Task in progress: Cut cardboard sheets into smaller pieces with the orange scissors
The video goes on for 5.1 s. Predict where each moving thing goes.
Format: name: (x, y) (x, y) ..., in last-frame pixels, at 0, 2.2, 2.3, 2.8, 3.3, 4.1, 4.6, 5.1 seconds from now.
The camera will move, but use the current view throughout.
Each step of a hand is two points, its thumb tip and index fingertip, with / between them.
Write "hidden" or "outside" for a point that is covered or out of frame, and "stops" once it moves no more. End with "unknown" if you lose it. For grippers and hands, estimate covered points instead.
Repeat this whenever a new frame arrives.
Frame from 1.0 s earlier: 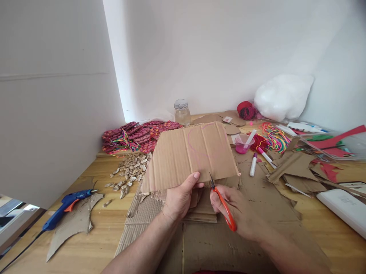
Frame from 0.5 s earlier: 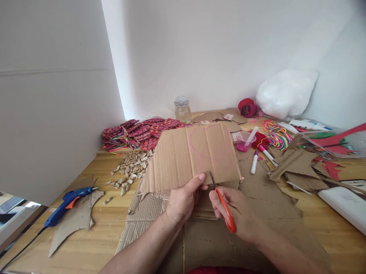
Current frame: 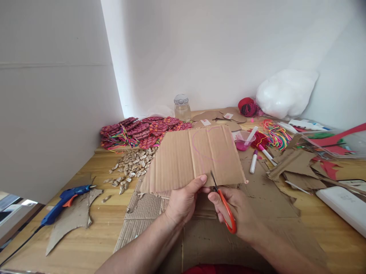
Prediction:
orange scissors: (222, 202) (211, 220) (219, 216) (223, 201) (225, 198) (219, 198) (220, 196) (224, 195)
cardboard sheet with pink outline: (196, 160) (178, 150) (183, 153) (193, 156) (195, 158) (196, 160) stops
left hand: (207, 176)/(202, 177) (175, 157)/(166, 152) (181, 158)/(169, 152) (196, 168)/(190, 158) (199, 171)/(191, 159) (203, 173)/(196, 161) (206, 177)/(199, 164) (208, 179)/(205, 171)
right hand: (208, 193)/(219, 212) (199, 217)/(210, 230) (213, 210)/(216, 225) (215, 188)/(217, 210) (215, 184)/(217, 211) (206, 191)/(220, 206) (208, 185)/(214, 204) (210, 184)/(215, 204)

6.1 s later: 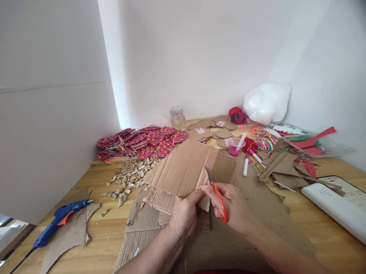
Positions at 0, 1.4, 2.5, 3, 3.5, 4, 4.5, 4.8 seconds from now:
orange scissors: (217, 196) (220, 202) (222, 196) (220, 197) (261, 175) (256, 170) (225, 186) (224, 187)
cardboard sheet with pink outline: (192, 169) (196, 172) (195, 172) (196, 171) (220, 205) (215, 155) (186, 146) (192, 149)
left hand: (206, 186)/(203, 178) (195, 179)/(185, 171) (199, 181)/(188, 173) (197, 180)/(188, 172) (208, 195)/(204, 185) (169, 170)/(194, 165) (183, 167)/(179, 165) (183, 167)/(177, 165)
right hand: (204, 186)/(215, 204) (211, 191)/(214, 217) (211, 181)/(216, 205) (205, 188)/(219, 211) (247, 174)/(253, 183) (238, 159)/(244, 167) (214, 181)/(225, 191) (212, 183)/(222, 193)

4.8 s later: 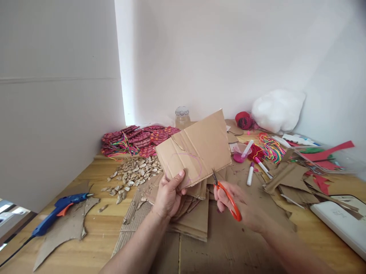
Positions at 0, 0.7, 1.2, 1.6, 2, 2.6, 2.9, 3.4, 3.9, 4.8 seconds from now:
orange scissors: (226, 196) (226, 202) (229, 203) (228, 201) (232, 206) (232, 203) (230, 204) (230, 199) (260, 182) (266, 180)
cardboard sheet with pink outline: (194, 152) (199, 156) (202, 158) (202, 159) (203, 160) (206, 164) (203, 166) (196, 173) (189, 169) (174, 164)
plain angular cardboard piece: hidden hidden hidden hidden hidden hidden hidden hidden (217, 167) (219, 160)
left hand: (185, 171)/(178, 167) (194, 177)/(188, 174) (197, 179)/(190, 176) (196, 179)/(188, 176) (198, 182)/(192, 177) (203, 187)/(196, 191) (202, 186)/(196, 191) (203, 187)/(198, 185) (192, 177)/(188, 173) (167, 166)/(172, 163)
right hand: (213, 190)/(223, 202) (214, 195)/(226, 208) (215, 192)/(226, 209) (216, 192)/(225, 207) (216, 191)/(223, 215) (216, 191)/(230, 212) (214, 191)/(229, 213) (214, 192)/(229, 210) (237, 180)/(243, 186) (244, 170)/(256, 174)

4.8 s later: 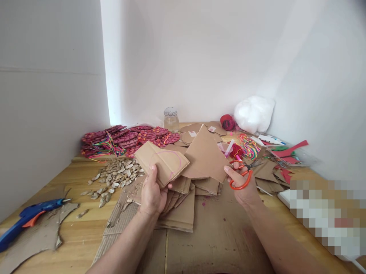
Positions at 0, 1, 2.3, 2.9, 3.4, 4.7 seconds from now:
orange scissors: (243, 174) (262, 173) (233, 178) (224, 177) (219, 180) (206, 188)
cardboard sheet with pink outline: (162, 163) (163, 164) (179, 162) (188, 166) (182, 169) (169, 162)
plain angular cardboard piece: (205, 158) (218, 173) (243, 189) stops
left hand: (156, 165)/(160, 162) (156, 165)/(161, 163) (187, 182)/(180, 168) (176, 170)/(181, 183) (178, 172)/(178, 176) (172, 169)/(169, 167)
right hand: (225, 166)/(236, 169) (244, 161)/(253, 167) (217, 169)/(217, 174) (206, 168)/(214, 177) (204, 174)/(210, 186) (199, 184)/(203, 191)

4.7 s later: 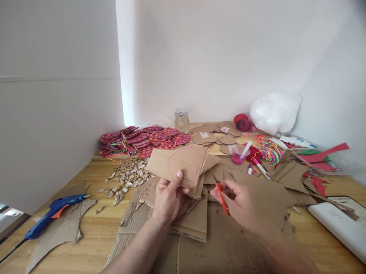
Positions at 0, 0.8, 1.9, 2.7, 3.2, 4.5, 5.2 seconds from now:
orange scissors: (221, 195) (227, 195) (225, 203) stops
cardboard sheet with pink outline: (180, 165) (191, 172) (185, 179) stops
left hand: (184, 173)/(180, 170) (194, 179)/(192, 179) (198, 186)/(190, 171) stops
right hand: (212, 190)/(217, 197) (216, 186)/(223, 201) (211, 193)/(221, 210) (213, 192)/(219, 211) (211, 192)/(222, 210) (212, 193)/(217, 212) (209, 197)/(219, 210)

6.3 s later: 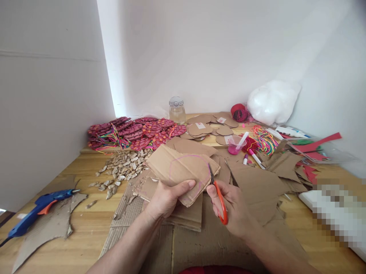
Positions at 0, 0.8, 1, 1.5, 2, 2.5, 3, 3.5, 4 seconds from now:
cardboard sheet with pink outline: (183, 171) (184, 172) (184, 171) (181, 171) (180, 172) (179, 172) (180, 172) (184, 168) (169, 159)
left hand: (194, 180)/(187, 163) (194, 183)/(188, 163) (194, 183)/(187, 161) (191, 184)/(188, 161) (189, 187)/(191, 173) (188, 186)/(190, 173) (188, 186)/(189, 171) (188, 172)/(188, 163) (178, 164)/(171, 153)

